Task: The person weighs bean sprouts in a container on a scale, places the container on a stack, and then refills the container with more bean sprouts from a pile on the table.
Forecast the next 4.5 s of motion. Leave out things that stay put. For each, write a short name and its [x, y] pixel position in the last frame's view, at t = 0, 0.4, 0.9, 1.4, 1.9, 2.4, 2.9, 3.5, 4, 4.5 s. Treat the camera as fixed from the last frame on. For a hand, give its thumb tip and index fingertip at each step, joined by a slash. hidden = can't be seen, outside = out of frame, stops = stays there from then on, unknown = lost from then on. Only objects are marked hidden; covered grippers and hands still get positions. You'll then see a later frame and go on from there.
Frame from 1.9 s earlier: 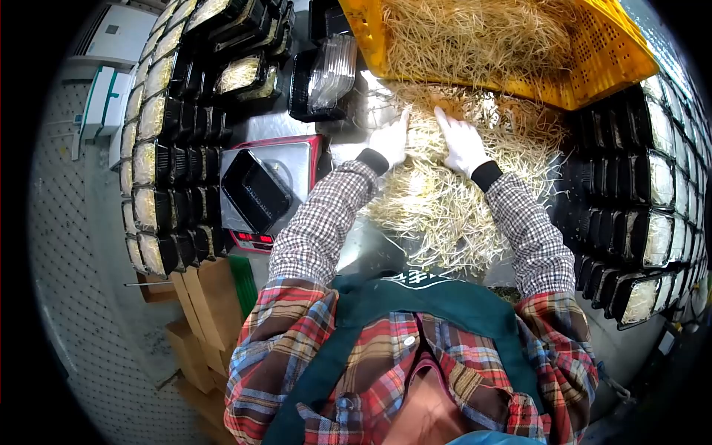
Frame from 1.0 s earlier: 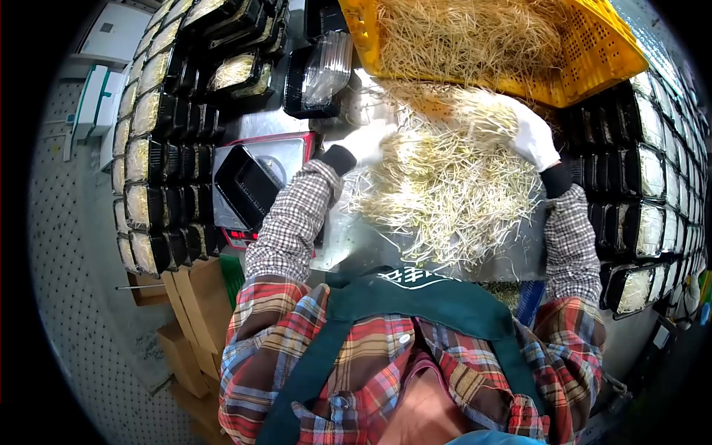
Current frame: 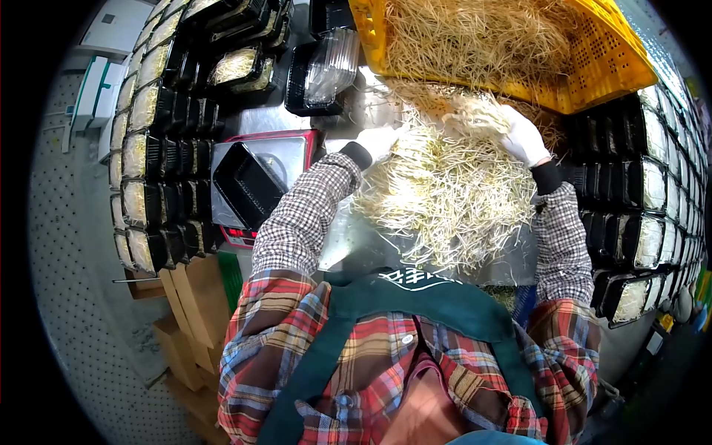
black plastic tray: [247, 185] [247, 185] [247, 185] [252, 186] [260, 171] [266, 147] [310, 166] [244, 195] [234, 204] [252, 193]
bunch of bean sprouts: [445, 131] [398, 147] [388, 160] [382, 160] [383, 144] [434, 116] [296, 180] [239, 196] [231, 203] [259, 189]
left hand: [389, 146]/[406, 126] [378, 184]/[368, 155] [388, 173]/[380, 161] [234, 155]/[217, 141] [222, 168]/[219, 173] [230, 146]/[224, 127] [296, 163]/[296, 137] [252, 203]/[224, 169] [189, 197]/[186, 171] [266, 189]/[255, 160]
right hand: [487, 125]/[489, 112] [422, 144]/[417, 96] [397, 180]/[389, 126] [399, 183]/[388, 126] [402, 170]/[393, 116] [446, 136]/[444, 98] [318, 181]/[285, 150] [252, 186]/[223, 174] [236, 198]/[212, 173] [281, 175]/[273, 158]

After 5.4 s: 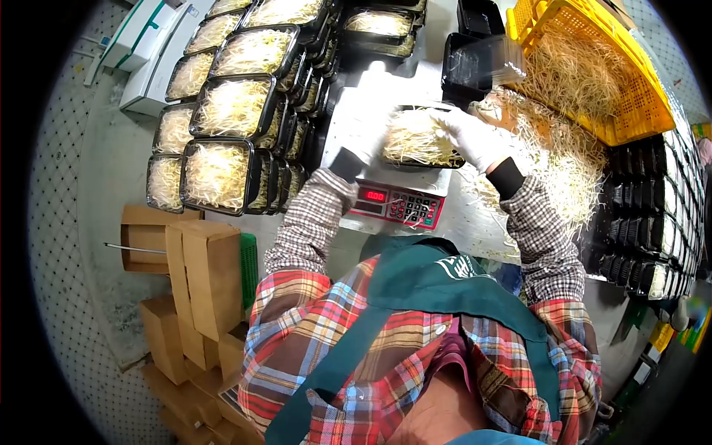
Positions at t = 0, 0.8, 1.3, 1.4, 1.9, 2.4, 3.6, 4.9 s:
bunch of bean sprouts: [419, 137] [422, 136] [434, 141] [435, 140] [420, 140] [423, 141] [421, 144] [413, 142]
left hand: [398, 106]/[391, 80] [402, 101]/[390, 96] [432, 152]/[439, 121] [429, 152]/[432, 115] [418, 157]/[420, 118] [407, 150]/[407, 116] [419, 135]/[421, 115] [358, 148]/[341, 120]
right hand: [442, 129]/[433, 111] [460, 159]/[462, 113] [516, 162]/[519, 153] [517, 163]/[521, 145] [432, 139]/[434, 128] [450, 137]/[446, 110] [425, 133]/[425, 117] [522, 72]/[520, 43]

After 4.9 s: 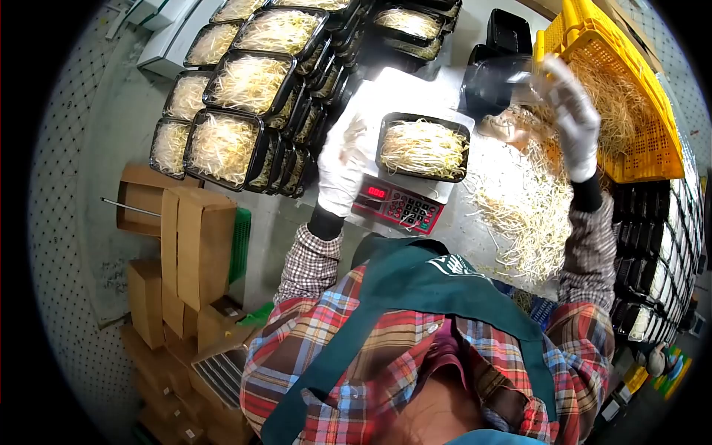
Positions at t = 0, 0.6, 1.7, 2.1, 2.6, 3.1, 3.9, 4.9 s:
black plastic tray: [424, 148] [426, 148] [424, 141] [419, 9] [413, 12] stops
bunch of bean sprouts: [424, 147] [426, 147] [424, 140] [419, 5] stops
clear plastic lid: [521, 80] [426, 146] [424, 138] [419, 4] stops
bunch of bean sprouts: hidden hidden hidden hidden [532, 190] [559, 222] [574, 226] [562, 237]
left hand: [369, 143]/[356, 112] [393, 108]/[389, 96] [384, 152]/[379, 146] [409, 105]/[380, 78] [517, 198]/[521, 165] [536, 221]/[546, 180] [561, 228]/[578, 206] [554, 222]/[557, 205]
right hand: [544, 96]/[547, 68] [462, 125]/[459, 119] [457, 168]/[463, 166] [448, 32]/[447, 30] [559, 162]/[560, 156] [567, 247]/[599, 230] [573, 244]/[589, 211] [574, 246]/[587, 236]

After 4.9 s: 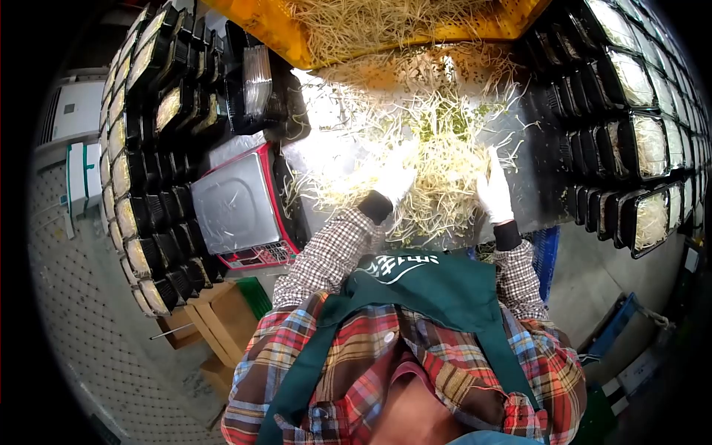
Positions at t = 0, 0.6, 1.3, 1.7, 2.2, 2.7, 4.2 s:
bunch of bean sprouts: [447, 172] [401, 156] [360, 160] [361, 164] [342, 136] [357, 142] [363, 177]
left hand: [420, 165]/[416, 140] [406, 182]/[387, 150] [344, 169]/[343, 147] [347, 171]/[338, 147] [342, 139]/[323, 111] [332, 158]/[331, 141] [341, 166]/[339, 159]
right hand: [475, 171]/[491, 145] [413, 170]/[415, 131] [384, 179]/[357, 137] [371, 165]/[361, 143] [346, 136]/[335, 94] [388, 127]/[370, 111] [393, 173]/[376, 154]

